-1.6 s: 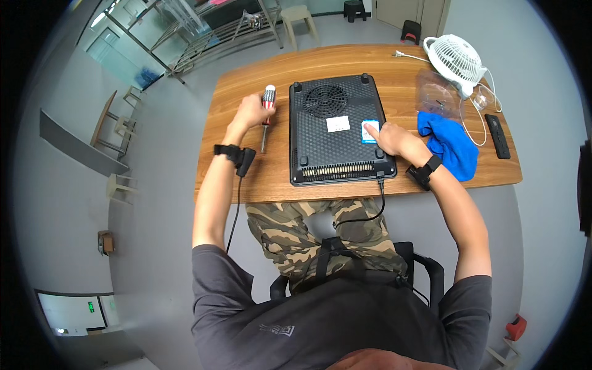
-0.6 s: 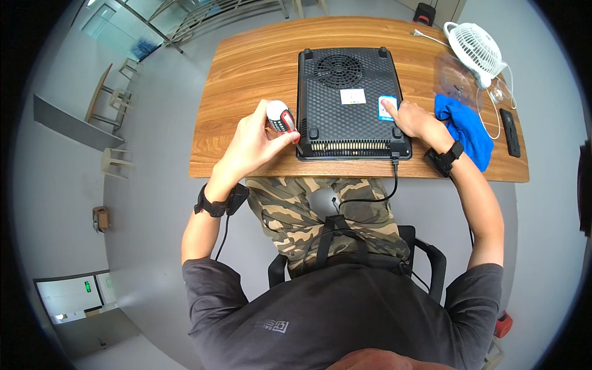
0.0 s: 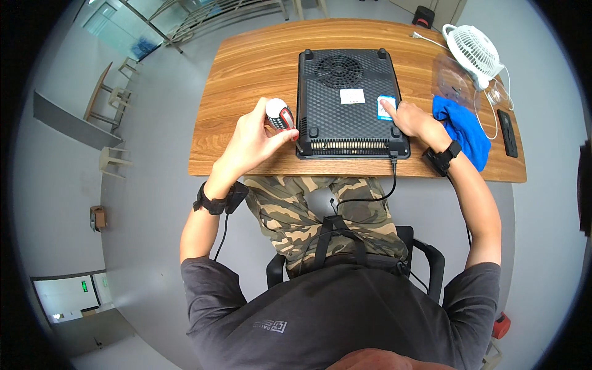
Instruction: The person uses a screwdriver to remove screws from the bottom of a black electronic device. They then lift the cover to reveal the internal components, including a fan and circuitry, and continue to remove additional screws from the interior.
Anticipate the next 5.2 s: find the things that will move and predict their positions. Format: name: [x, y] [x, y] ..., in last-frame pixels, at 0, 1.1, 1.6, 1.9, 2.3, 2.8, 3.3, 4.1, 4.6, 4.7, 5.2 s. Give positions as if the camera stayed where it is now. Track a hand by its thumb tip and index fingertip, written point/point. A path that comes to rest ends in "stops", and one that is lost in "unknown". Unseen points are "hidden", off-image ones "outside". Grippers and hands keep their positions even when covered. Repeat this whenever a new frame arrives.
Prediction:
red, white and black screwdriver: [283, 119] [281, 126] [275, 134] [281, 132] [288, 130] [278, 125] [278, 128] [284, 129] stops
left hand: [296, 133]/[280, 117] [295, 138]/[284, 116] [293, 141]/[286, 120] [291, 137]/[289, 121] [292, 134]/[288, 119] [296, 141]/[293, 125] [297, 141]/[295, 125] [299, 140]/[293, 128] [298, 141]/[294, 127] stops
right hand: [380, 101]/[399, 114] [281, 105]/[308, 85] [258, 130]/[287, 116] [268, 127]/[292, 115] [277, 119]/[290, 113] [288, 125]/[294, 117] [290, 128]/[288, 118] [278, 127]/[290, 112] [286, 119]/[292, 111] [283, 122]/[290, 117] [283, 128]/[279, 108]

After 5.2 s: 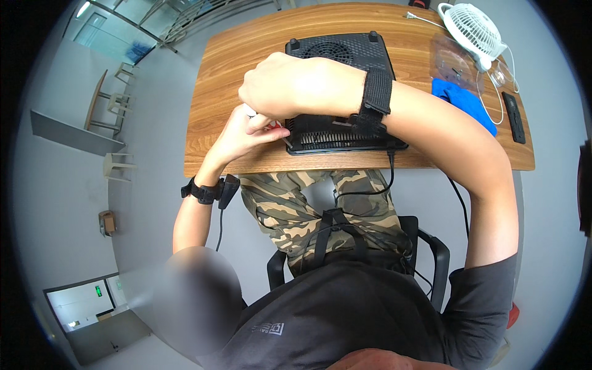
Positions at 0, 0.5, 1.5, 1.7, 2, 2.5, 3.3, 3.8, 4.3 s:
red, white and black screwdriver: [268, 123] [265, 125] [259, 119] [259, 121] [260, 121] [261, 119] [259, 116] [258, 117] [265, 117]
right hand: [266, 126]/[262, 105] [264, 127]/[270, 108] [257, 124]/[263, 101] [255, 124]/[265, 102] [258, 127]/[266, 103] [263, 122]/[270, 105] [254, 124]/[270, 102] [253, 124]/[269, 103] [258, 120]/[263, 104]

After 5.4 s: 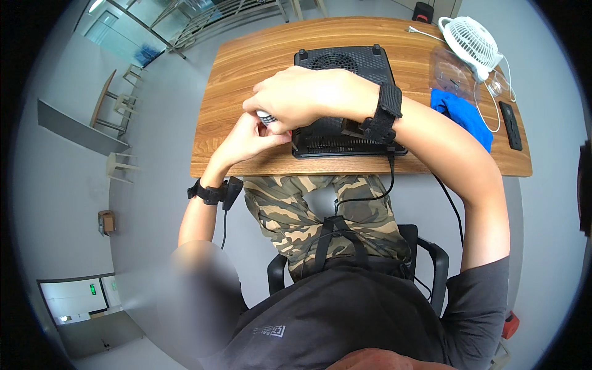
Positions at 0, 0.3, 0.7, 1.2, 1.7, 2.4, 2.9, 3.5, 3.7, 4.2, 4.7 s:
right hand: [265, 133]/[263, 115] [262, 126]/[266, 106] [268, 123]/[264, 108] [266, 125]/[267, 103] [265, 130]/[259, 106] [267, 132]/[262, 108] [268, 133]/[265, 107] [267, 134]/[263, 112] [262, 133]/[260, 111] stops

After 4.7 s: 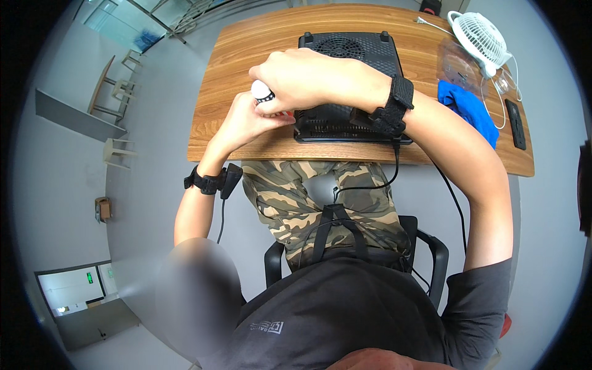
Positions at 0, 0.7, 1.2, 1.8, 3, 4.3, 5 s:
red, white and black screwdriver: [269, 100] [268, 101] [268, 101] [269, 101] [283, 100] [287, 97] [281, 96]
left hand: [290, 122]/[283, 105] [289, 122]/[282, 108] [288, 122]/[283, 108] [290, 122]/[283, 106] [296, 121]/[289, 104] [298, 113]/[296, 89] [296, 122]/[286, 108]
right hand: [266, 107]/[270, 85] [264, 108]/[268, 85] [261, 109]/[270, 86] [261, 108]/[270, 84] [279, 95]/[287, 93] [277, 93]/[279, 79] [279, 99]/[280, 81]

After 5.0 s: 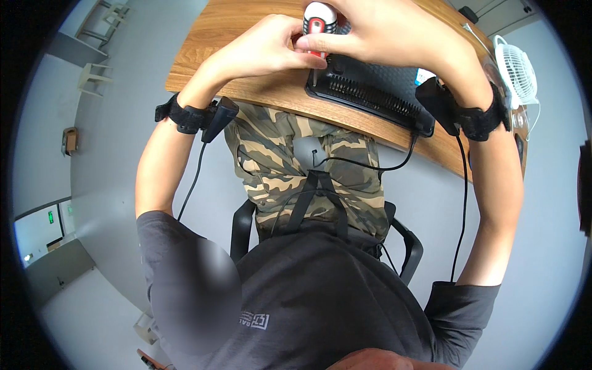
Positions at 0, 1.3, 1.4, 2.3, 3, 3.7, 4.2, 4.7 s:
red, white and black screwdriver: [318, 35] [313, 39] [312, 37] [312, 33] [309, 30] [310, 29] [348, 5] [349, 7]
left hand: [321, 71]/[310, 52] [316, 73]/[308, 50] [314, 72]/[304, 49] [317, 64]/[301, 43] [315, 60]/[308, 34] [312, 61]/[305, 39] [306, 88]/[305, 80] [306, 89]/[306, 84]
right hand: [323, 37]/[329, 18] [311, 43]/[318, 15] [308, 43]/[319, 17] [301, 34]/[315, 10] [298, 20]/[315, 11] [303, 23]/[317, 11] outside [332, 1]/outside

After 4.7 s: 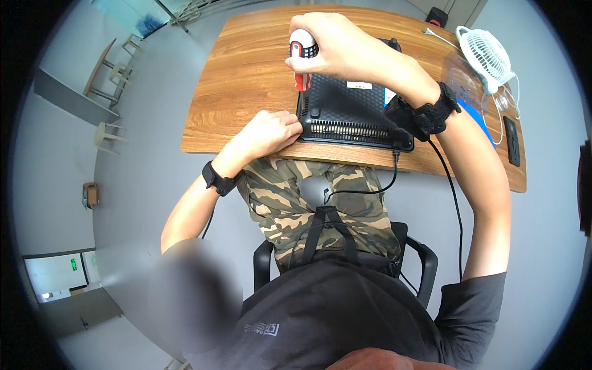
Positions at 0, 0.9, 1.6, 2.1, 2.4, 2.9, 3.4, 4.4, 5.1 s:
red, white and black screwdriver: [302, 63] [302, 68] [301, 71] [300, 76] [297, 82] [297, 86] [293, 92] [288, 86] [285, 90]
left hand: [295, 136]/[293, 132] [295, 136]/[292, 133] [298, 134]/[295, 131] [293, 124]/[289, 120] [291, 120]/[292, 114] [298, 119]/[290, 114] [296, 119]/[296, 110] [300, 116]/[297, 110] [300, 118]/[294, 113]
right hand: [288, 63]/[299, 44] [291, 68]/[299, 48] [290, 70]/[300, 53] [289, 76]/[297, 57] [286, 83]/[291, 62] [286, 87]/[292, 68] [279, 102]/[287, 72] [284, 81]/[277, 60] [280, 89]/[273, 65]

